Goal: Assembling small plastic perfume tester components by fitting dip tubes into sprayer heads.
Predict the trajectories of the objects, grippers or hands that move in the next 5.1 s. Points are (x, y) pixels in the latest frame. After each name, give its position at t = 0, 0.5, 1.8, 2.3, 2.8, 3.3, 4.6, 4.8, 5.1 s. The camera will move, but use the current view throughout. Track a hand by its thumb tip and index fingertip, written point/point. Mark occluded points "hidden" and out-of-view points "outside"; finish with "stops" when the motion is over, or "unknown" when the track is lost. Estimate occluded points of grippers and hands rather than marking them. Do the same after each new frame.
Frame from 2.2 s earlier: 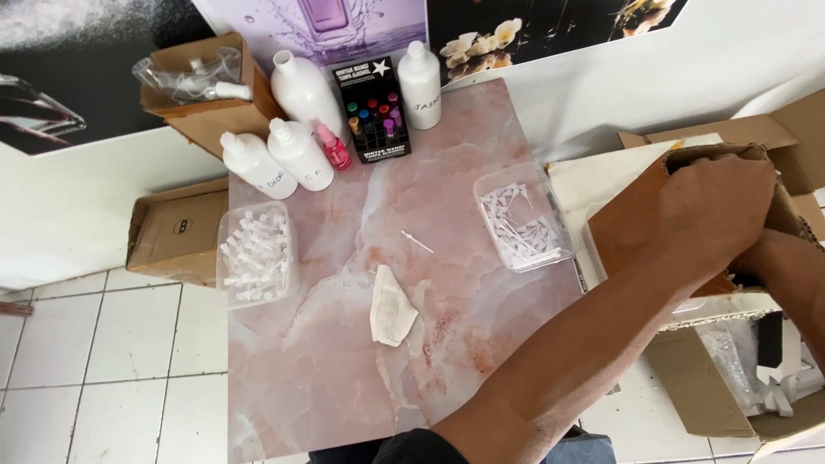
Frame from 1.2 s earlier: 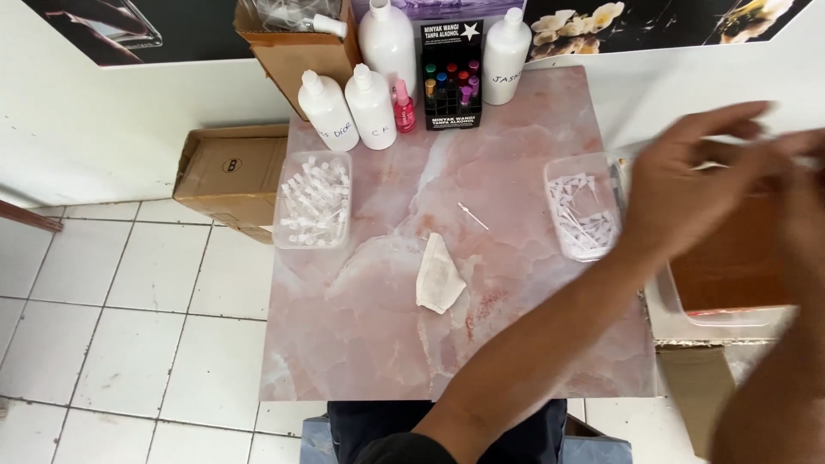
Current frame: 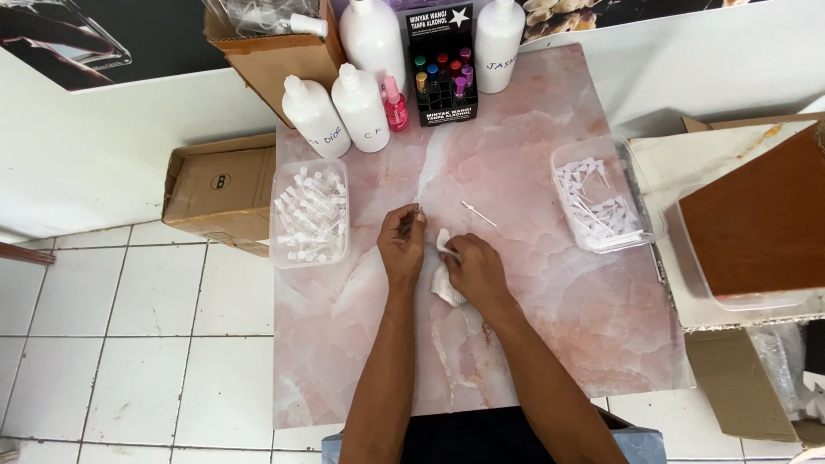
white wiping cloth: (447, 273) (450, 238) (467, 240) (465, 245) (453, 246) (456, 242) stops
small clear tester vial: (416, 215) hidden hidden (432, 234) hidden hidden (438, 228) (441, 228) hidden
left hand: (419, 214)/(416, 204) (447, 226)/(445, 225) (429, 218)/(438, 224) (434, 234)/(432, 201) (442, 240)/(447, 225) (444, 240)/(441, 219) (432, 225)/(437, 221) (437, 228)/(439, 223) (439, 230)/(433, 219)
right hand: (445, 257)/(446, 250) (461, 219)/(461, 219) (500, 223)/(499, 214) (471, 232)/(471, 209) (448, 244)/(452, 223) (455, 236)/(452, 225) (448, 243)/(454, 244) (447, 242)/(448, 244) (439, 243)/(447, 235)

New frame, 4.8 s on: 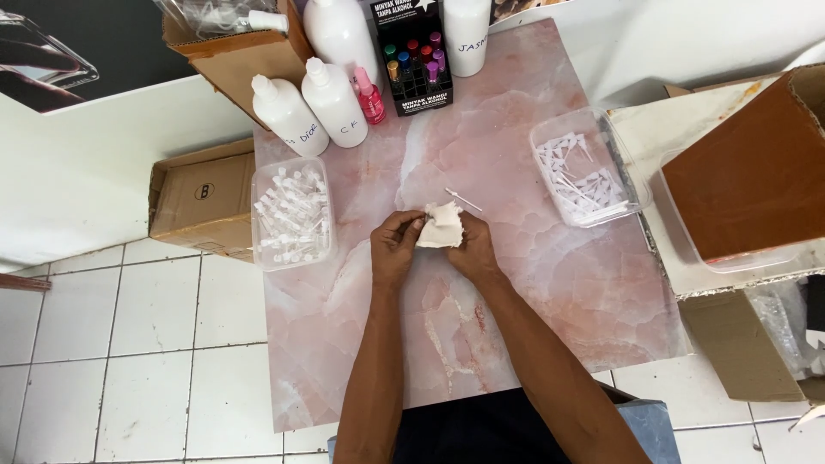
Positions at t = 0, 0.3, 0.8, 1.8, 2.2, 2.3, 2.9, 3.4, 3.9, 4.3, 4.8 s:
white wiping cloth: (441, 227) (440, 226) (448, 217) (447, 221) (447, 221) (445, 224) (458, 217) (432, 225) (442, 230) (431, 227) (422, 250)
small clear tester vial: (427, 217) hidden hidden hidden hidden hidden (421, 216) (413, 217) (405, 218) (413, 224) hidden
left hand: (422, 217)/(424, 211) (425, 219)/(418, 208) (425, 222)/(422, 207) (433, 229)/(433, 218) (429, 227)/(432, 213) (429, 228)/(430, 215) (419, 223)/(417, 201) (424, 226)/(416, 223) (399, 216)/(393, 213) (421, 226)/(416, 217) (418, 226)/(418, 222)
right hand: (433, 230)/(435, 232) (426, 232)/(432, 223) (443, 220)/(439, 215) (440, 223)/(435, 214) (442, 226)/(436, 221) (446, 235)/(443, 231) (459, 223)/(448, 225) (432, 229)/(424, 220) (455, 220)/(440, 207) (434, 228)/(435, 217) (422, 240)/(427, 225)

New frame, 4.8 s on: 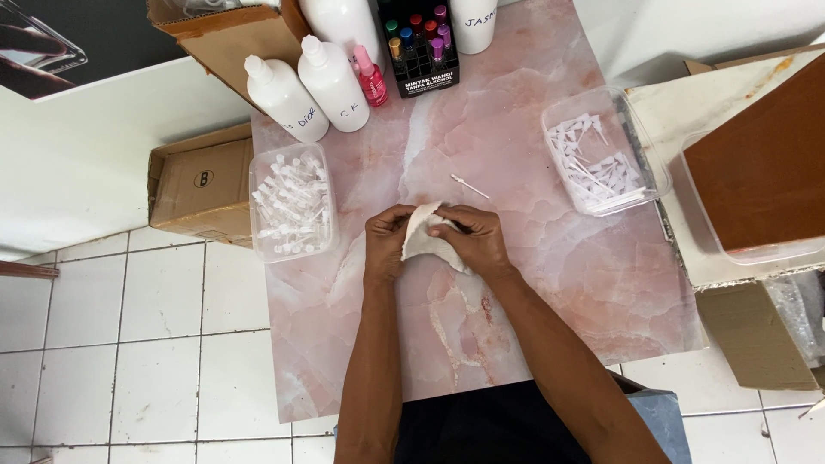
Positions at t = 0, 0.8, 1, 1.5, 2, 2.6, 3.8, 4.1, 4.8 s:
white wiping cloth: (427, 240) (435, 232) (439, 232) (441, 224) (453, 221) (444, 219) (433, 218) (430, 224) (432, 233)
left hand: (423, 214)/(422, 210) (427, 214)/(426, 204) (430, 215)/(430, 200) (429, 219)/(432, 203) (446, 225)/(438, 208) (439, 223)/(437, 203) (426, 216)/(419, 207) (417, 213)/(422, 208) (410, 215)/(426, 228)
right hand: (427, 230)/(431, 214) (434, 223)/(437, 225) (442, 215)/(437, 223) (448, 213)/(437, 208) (451, 215)/(445, 215) (448, 213)/(438, 217) (437, 218)/(427, 216) (437, 216)/(426, 206) (427, 228)/(425, 209)

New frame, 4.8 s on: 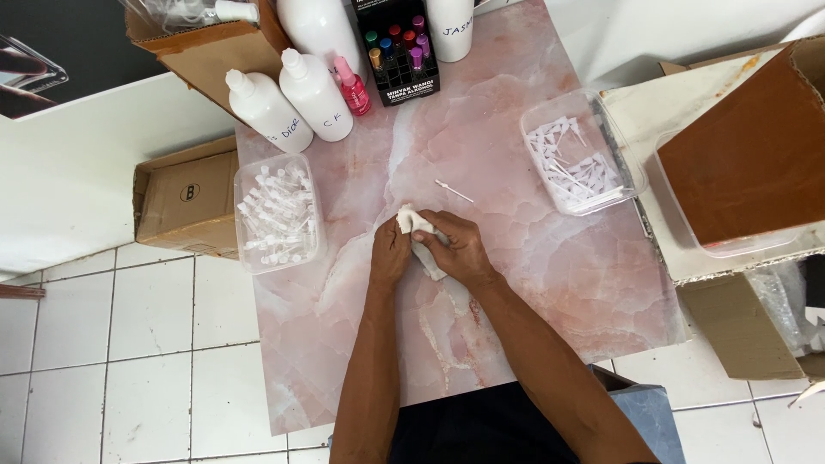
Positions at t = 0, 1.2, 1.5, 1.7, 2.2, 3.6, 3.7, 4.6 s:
white wiping cloth: (419, 236) (432, 235) (424, 239) (442, 217) (434, 224) (434, 244) (434, 241) (422, 239)
left hand: (398, 219)/(415, 232) (417, 220)/(412, 213) (390, 207)/(401, 202) (374, 208)/(387, 197) (386, 211)/(393, 207) (421, 232)/(412, 214) (414, 225)/(410, 212) (400, 213)/(403, 216)
right hand: (414, 232)/(412, 213) (431, 218)/(422, 211) (424, 221)/(419, 221) (453, 201)/(446, 200) (443, 204)/(434, 195) (427, 220)/(427, 222) (430, 216)/(429, 216) (418, 226)/(424, 222)

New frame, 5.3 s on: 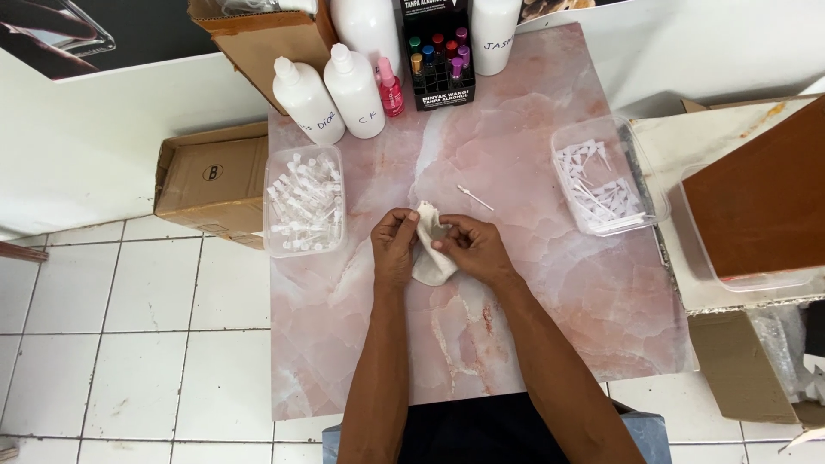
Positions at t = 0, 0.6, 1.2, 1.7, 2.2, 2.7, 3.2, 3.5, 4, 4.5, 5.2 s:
white wiping cloth: (431, 247) (446, 248) (449, 251) (449, 251) (450, 249) (471, 238) (451, 243) (444, 252) (453, 247) stops
small clear tester vial: hidden (409, 232) (410, 234) (410, 230) (420, 220) (431, 218) (439, 221) (434, 217) (425, 214) hidden hidden
left hand: (417, 211)/(419, 218) (400, 210)/(418, 209) (404, 220)/(421, 210) (405, 227)/(421, 210) (417, 223)/(421, 208) (438, 227)/(431, 209) (434, 219)/(438, 210) (425, 215)/(432, 209) (413, 214)/(423, 209) (444, 227)/(446, 214) (450, 238)/(443, 223)
right hand: (435, 242)/(438, 223) (473, 215)/(470, 225) (477, 212)/(474, 222) (478, 211)/(475, 222) (481, 209)/(474, 221) (513, 200)/(500, 210) (454, 230)/(452, 211) (461, 220)/(458, 221) (464, 221)/(463, 225) (455, 227)/(453, 221) (446, 232)/(452, 227)

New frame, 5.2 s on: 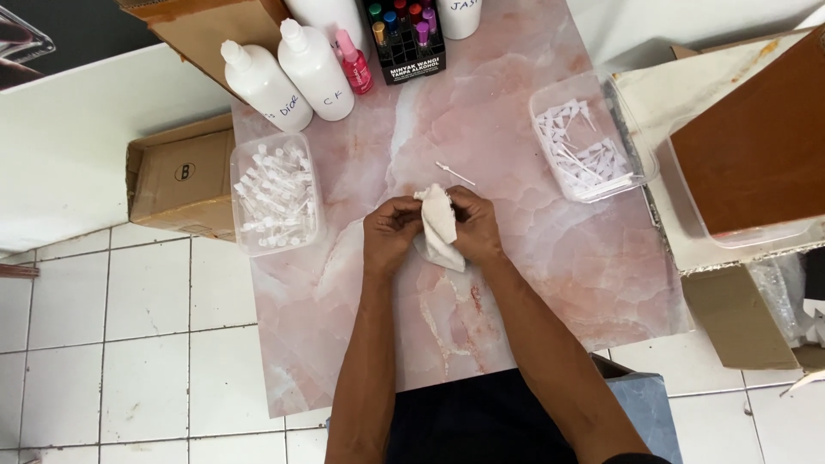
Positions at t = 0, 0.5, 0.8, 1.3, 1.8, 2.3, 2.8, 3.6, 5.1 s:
white wiping cloth: (438, 227) (440, 224) (436, 215) (433, 223) (427, 224) (453, 214) (434, 214) (439, 211) (442, 213)
small clear tester vial: hidden hidden (405, 197) (410, 200) (415, 204) (420, 207) (408, 206) (389, 204) (404, 197)
left hand: (431, 218)/(421, 203) (424, 210)/(421, 185) (409, 204)/(400, 183) (421, 210)/(419, 197) (407, 200)/(423, 216) (402, 192)/(414, 220) (417, 198)/(425, 214) (373, 201)/(380, 187) (407, 210)/(396, 181)
right hand: (425, 212)/(431, 207) (432, 202)/(428, 205) (424, 204)/(424, 197) (426, 208)/(422, 195) (432, 211)/(421, 218) (450, 200)/(444, 193) (435, 212)/(428, 206) (446, 202)/(445, 196) (434, 208)/(442, 203)

